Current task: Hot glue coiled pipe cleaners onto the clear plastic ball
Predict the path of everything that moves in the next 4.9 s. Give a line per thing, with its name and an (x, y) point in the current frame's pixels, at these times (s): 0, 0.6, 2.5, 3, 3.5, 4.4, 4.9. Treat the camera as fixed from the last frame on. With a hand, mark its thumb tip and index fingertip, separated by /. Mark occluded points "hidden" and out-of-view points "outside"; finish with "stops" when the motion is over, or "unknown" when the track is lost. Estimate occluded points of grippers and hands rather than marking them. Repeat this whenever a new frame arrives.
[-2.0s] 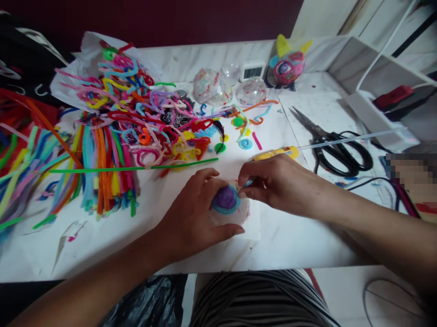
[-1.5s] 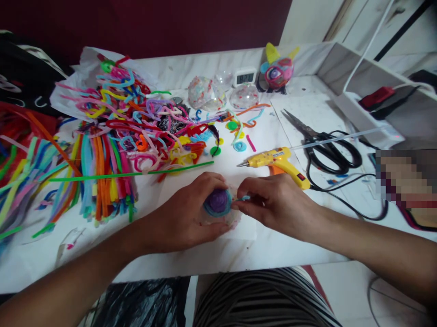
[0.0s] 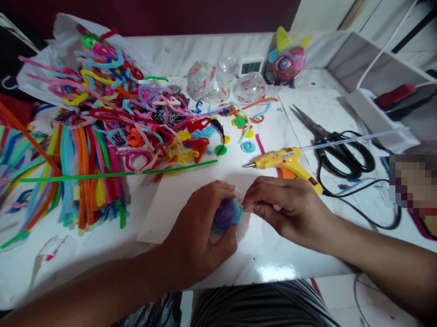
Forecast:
yellow hot glue gun: (284, 160) (284, 160) (314, 177) (323, 203) (321, 205) (322, 210) (318, 201)
right hand: (251, 207)/(246, 214) (252, 207)/(243, 204) (323, 205)/(326, 183) (322, 220)/(329, 206) (313, 227)/(313, 209) (316, 225)/(315, 216) (318, 224)/(317, 217)

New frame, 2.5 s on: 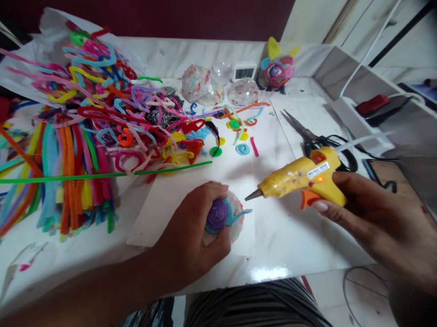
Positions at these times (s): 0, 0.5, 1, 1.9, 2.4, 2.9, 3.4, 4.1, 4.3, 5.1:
yellow hot glue gun: (304, 177) (312, 201) (310, 203) (311, 208) (307, 200) (316, 213) (307, 198) (284, 168) (277, 169) (285, 167)
left hand: (224, 226)/(228, 195) (226, 225)/(229, 197) (222, 226)/(229, 197) (224, 227)/(228, 197) (222, 228)/(226, 196) (221, 228)/(227, 196) (222, 229)/(223, 191) (223, 227)/(221, 175) stops
right hand: (312, 204)/(315, 183) (312, 218)/(317, 204) (303, 226)/(304, 208) (307, 224)/(305, 215) (308, 222)/(307, 216) (312, 230)/(307, 219) (306, 221)/(311, 214) (291, 189)/(293, 174) (288, 188)/(289, 172) (243, 210)/(236, 208)

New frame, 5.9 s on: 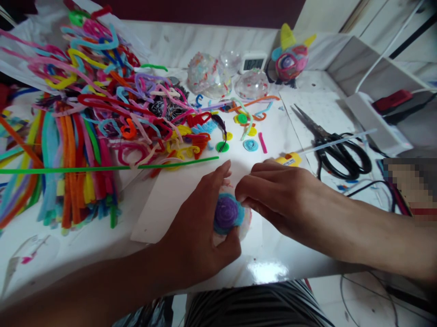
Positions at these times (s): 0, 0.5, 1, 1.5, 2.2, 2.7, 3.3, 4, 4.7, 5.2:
clear plastic ball with purple and blue coil: (229, 215) (231, 216) (238, 227) (231, 225) (243, 227) (242, 227) (243, 226) (243, 226) (238, 229) (239, 224)
yellow hot glue gun: (288, 160) (288, 160) (288, 160) (288, 160) (288, 160) (288, 160) (288, 160) (288, 160) (288, 160) (282, 168)
left hand: (233, 227)/(230, 166) (233, 225)/(240, 177) (242, 239)/(242, 156) (236, 247)/(216, 200) (247, 246)/(245, 196) (248, 241)/(248, 197) (248, 240)/(248, 199) (246, 242)/(247, 198) (242, 245)/(240, 193) (235, 238)/(240, 191)
right hand: (250, 204)/(247, 212) (246, 198)/(235, 211) (251, 214)/(229, 221) (255, 216)/(235, 217) (260, 231)/(246, 214) (261, 232)/(247, 209) (259, 231)/(250, 207) (276, 218)/(249, 212) (261, 222)/(233, 215) (297, 193)/(298, 175)

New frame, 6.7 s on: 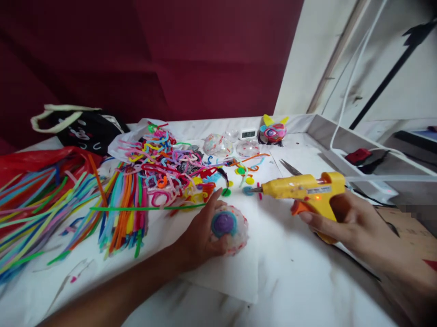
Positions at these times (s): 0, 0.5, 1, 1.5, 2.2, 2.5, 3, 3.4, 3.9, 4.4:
yellow hot glue gun: (307, 190) (303, 207) (298, 222) (302, 224) (301, 224) (301, 226) (302, 230) (303, 230) (306, 220) hidden

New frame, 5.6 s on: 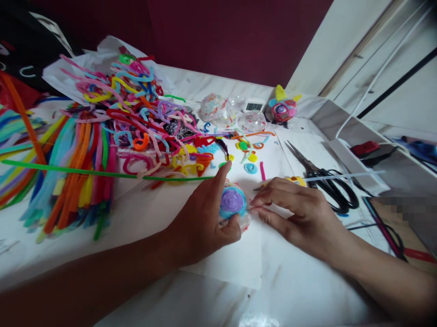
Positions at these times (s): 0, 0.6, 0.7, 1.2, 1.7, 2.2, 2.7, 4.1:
clear plastic ball with purple and blue coil: (234, 206) (233, 206) (233, 207) (235, 207) (236, 206) (234, 207) (236, 213) (243, 229)
left hand: (232, 218)/(232, 164) (231, 218)/(230, 164) (231, 218)/(231, 164) (234, 217)/(231, 165) (235, 215)/(230, 166) (235, 216)/(232, 167) (234, 217)/(232, 170) (247, 256)/(251, 207)
right hand: (255, 211)/(252, 210) (250, 206)/(244, 197) (250, 205)/(242, 195) (248, 205)/(250, 198) (250, 208)/(250, 199) (243, 210)/(245, 198) (254, 200)/(248, 200) unknown

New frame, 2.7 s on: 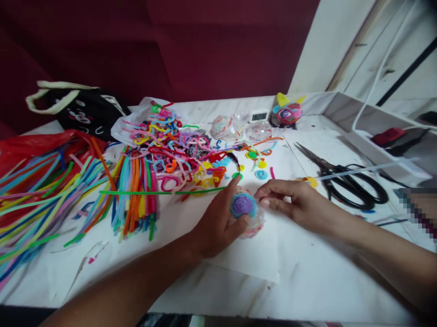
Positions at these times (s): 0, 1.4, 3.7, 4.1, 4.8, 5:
clear plastic ball with purple and blue coil: (246, 213) (255, 226) (255, 209) stops
red pipe cleaner: hidden hidden (159, 140) (171, 115) (261, 157) (258, 161)
left hand: (247, 217)/(241, 179) (263, 251)/(262, 209) (158, 144)/(154, 138) (170, 125)/(168, 125) (246, 160)/(245, 175) (236, 155)/(236, 167)

